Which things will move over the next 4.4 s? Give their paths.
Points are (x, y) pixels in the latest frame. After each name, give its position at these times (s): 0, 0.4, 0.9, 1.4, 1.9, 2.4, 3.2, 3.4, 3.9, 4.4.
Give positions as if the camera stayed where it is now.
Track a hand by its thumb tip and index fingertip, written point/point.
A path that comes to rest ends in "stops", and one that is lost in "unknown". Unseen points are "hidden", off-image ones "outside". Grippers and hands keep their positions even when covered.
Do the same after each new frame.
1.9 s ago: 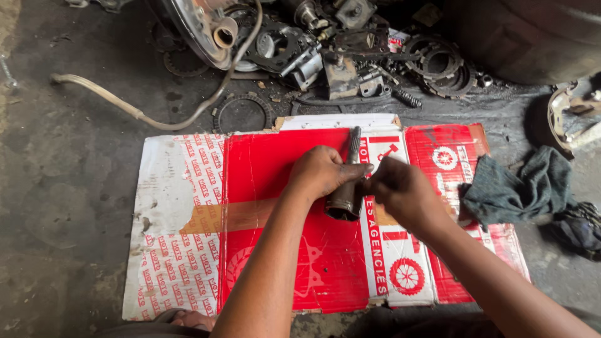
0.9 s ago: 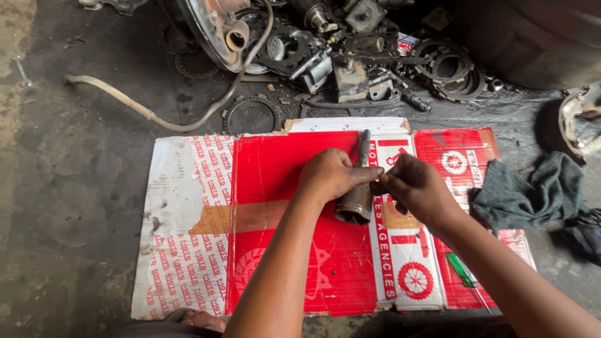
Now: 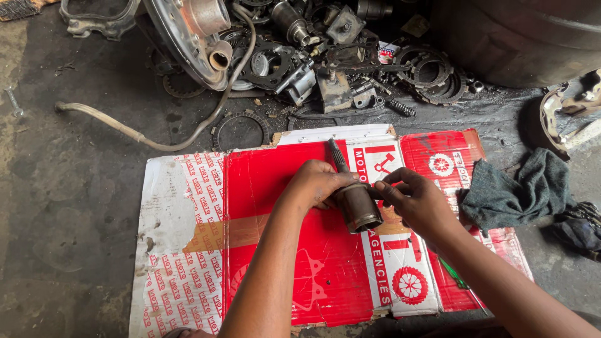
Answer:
metal joint housing with splined shaft: (355, 199) (354, 199) (355, 199) (355, 199) (359, 200) (357, 196) (348, 199) (356, 198) (343, 197) (338, 198)
small dark piece of sandpaper: (375, 191) (374, 187) (376, 188) (375, 189) (377, 188) (378, 185) (399, 182) (389, 191) (379, 200) (357, 205)
left hand: (356, 177)/(341, 184) (356, 178)/(341, 185) (357, 179)/(340, 186) (358, 178)/(340, 184) (358, 177)/(338, 187) (357, 176)/(344, 184) (345, 175)/(330, 187) (360, 187)/(328, 199) (332, 186)/(320, 186) (332, 185)/(322, 172)
right hand: (380, 185)/(385, 188) (381, 183)/(380, 186) (384, 193)/(383, 187) (382, 192)/(380, 189) (383, 188)/(382, 184) (383, 189)/(387, 188) (401, 188)/(405, 188) (392, 194)/(398, 192) (383, 205)/(385, 204) (361, 209)/(362, 212)

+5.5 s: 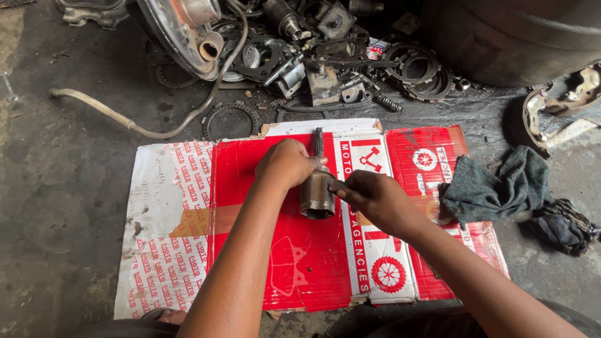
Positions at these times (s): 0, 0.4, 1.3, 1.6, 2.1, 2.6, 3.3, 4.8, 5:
left hand: (324, 161)/(303, 169) (321, 157)/(305, 168) (333, 163)/(308, 181) (343, 173)/(305, 180) (338, 174)/(307, 181) (341, 175)/(306, 179) (338, 174)/(310, 181) (338, 174)/(312, 174) (338, 176)/(311, 175)
right hand: (337, 191)/(344, 197) (335, 196)/(342, 201) (336, 198)/(340, 195) (341, 193)/(347, 189) (338, 189)/(344, 188) (337, 198)/(338, 195) (330, 201)/(327, 195) (333, 202)/(332, 200) (334, 203)/(333, 205)

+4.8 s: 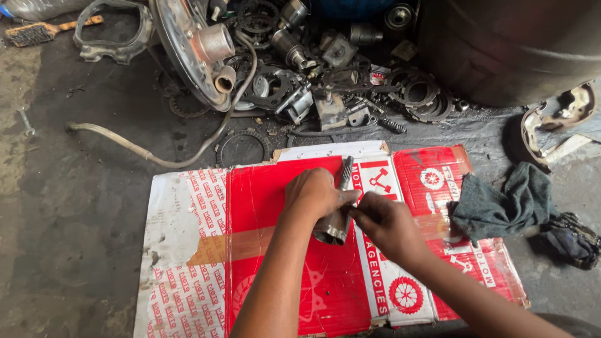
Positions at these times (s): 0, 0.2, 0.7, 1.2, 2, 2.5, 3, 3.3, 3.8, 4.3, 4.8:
small dark piece of sandpaper: (348, 209) (350, 217) (353, 235) (354, 212) (348, 214) (353, 215) (344, 217) (347, 213) (339, 224) (338, 224) hidden
left hand: (357, 198)/(330, 197) (358, 200)/(329, 198) (359, 199)/(331, 199) (358, 196)/(329, 206) (350, 202)/(333, 200) (345, 205)/(322, 212) (337, 195)/(324, 196) (342, 204)/(317, 210) (341, 208)/(313, 207) (344, 209)/(317, 205) (344, 209)/(317, 202)
right hand: (352, 225)/(352, 223) (354, 226)/(352, 228) (360, 235)/(368, 239) (359, 218)/(367, 224) (353, 223)/(362, 226) (355, 222)/(360, 224) (348, 228)/(351, 225) (351, 224)/(353, 221) (344, 234)/(344, 228) (350, 234)/(347, 229) (346, 231)/(350, 227)

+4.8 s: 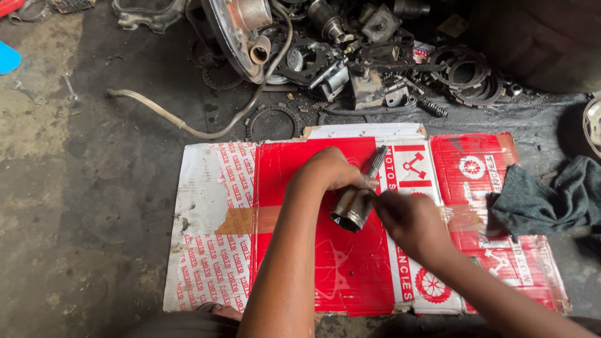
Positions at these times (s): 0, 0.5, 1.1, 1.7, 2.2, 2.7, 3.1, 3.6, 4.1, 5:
small dark piece of sandpaper: hidden hidden hidden (366, 205) (367, 199) (368, 194) (371, 201) (377, 196) (362, 204) (359, 210)
right hand: (373, 209)/(377, 207) (374, 211)/(371, 203) (384, 216)/(375, 214) (387, 219)/(382, 215) (378, 214)/(379, 211) (376, 215)/(378, 213) (370, 202)/(373, 211) (374, 207)/(375, 210) (369, 208)/(368, 217) (364, 215)/(366, 223)

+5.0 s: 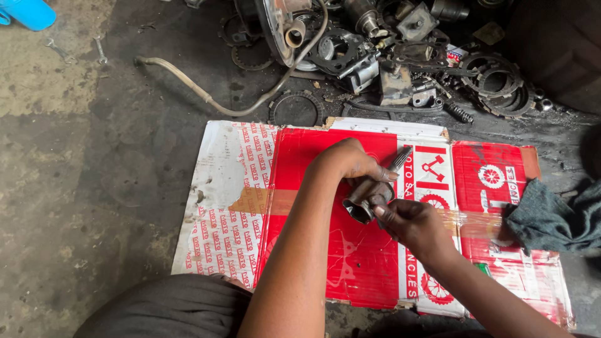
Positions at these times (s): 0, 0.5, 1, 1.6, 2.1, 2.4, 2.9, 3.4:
small dark piece of sandpaper: (378, 201) (391, 189) (378, 203) (389, 193) (385, 195) (400, 183) (389, 197) (392, 201)
right hand: (383, 207)/(384, 215) (387, 202)/(393, 221) (379, 211)/(392, 226) (390, 201)/(398, 217) (381, 214)/(389, 217) (396, 194)/(399, 204) (392, 204)/(398, 207) (394, 205)/(398, 207)

